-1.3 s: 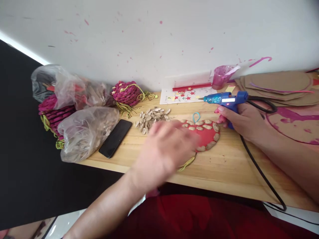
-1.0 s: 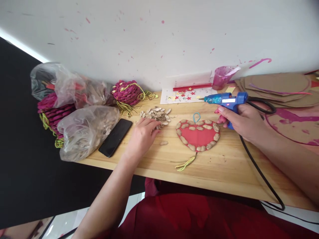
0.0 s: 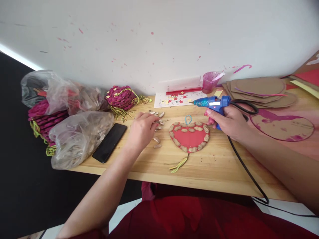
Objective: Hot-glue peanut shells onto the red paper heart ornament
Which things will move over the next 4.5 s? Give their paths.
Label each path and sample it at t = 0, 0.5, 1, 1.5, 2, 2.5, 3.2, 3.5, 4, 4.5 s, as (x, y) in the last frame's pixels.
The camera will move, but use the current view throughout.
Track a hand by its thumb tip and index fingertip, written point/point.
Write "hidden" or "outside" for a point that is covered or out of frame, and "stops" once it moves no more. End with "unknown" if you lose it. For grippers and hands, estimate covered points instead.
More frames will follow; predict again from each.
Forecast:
peanut shell: hidden (162, 119) (165, 136) stops
left hand: (156, 124)/(160, 123) (163, 121)/(164, 118) (163, 133)/(165, 131) (161, 120)/(164, 120) (163, 119)/(165, 120) (164, 119)/(167, 121) (166, 118)/(169, 118) (167, 117)/(169, 119) (167, 117)/(169, 118) (162, 113)/(165, 115)

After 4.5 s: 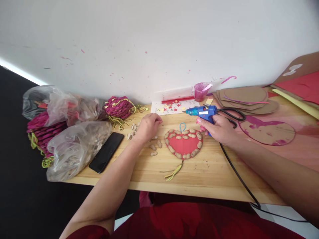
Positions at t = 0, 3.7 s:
left hand: (158, 122)/(161, 123) (138, 142)/(141, 139)

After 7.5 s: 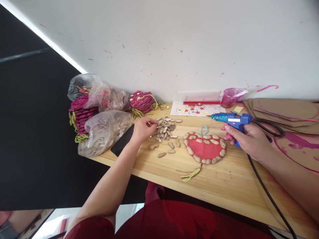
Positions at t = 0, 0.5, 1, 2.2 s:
left hand: (156, 126)/(157, 125) (155, 117)/(152, 120) (151, 114)/(147, 117) (157, 115)/(156, 118)

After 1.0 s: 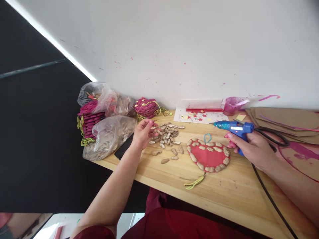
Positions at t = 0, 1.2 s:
left hand: (156, 120)/(152, 123) (161, 121)/(160, 124)

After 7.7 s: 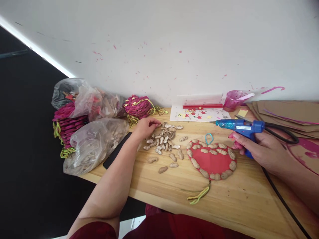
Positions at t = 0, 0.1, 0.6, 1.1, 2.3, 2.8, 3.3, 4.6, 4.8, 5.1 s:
left hand: (157, 125)/(160, 124) (157, 125)/(161, 124) (155, 121)/(158, 120) (169, 129)/(174, 128) (170, 132)/(175, 129) (172, 134)/(176, 130) (175, 137)/(175, 135) (161, 130)/(166, 131) (161, 138)/(163, 137) (156, 133)/(160, 131)

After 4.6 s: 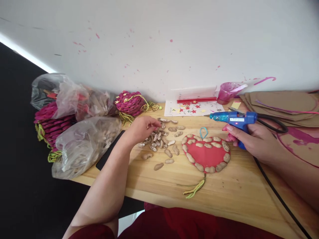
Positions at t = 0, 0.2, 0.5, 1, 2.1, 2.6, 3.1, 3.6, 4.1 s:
left hand: (155, 127)/(160, 128) (156, 135)/(158, 134) (150, 130)/(154, 128) (153, 126)/(158, 125) (162, 116)/(163, 116) (165, 119)/(169, 121) (160, 117)/(162, 118) (164, 123)/(169, 123) (161, 120)/(165, 117)

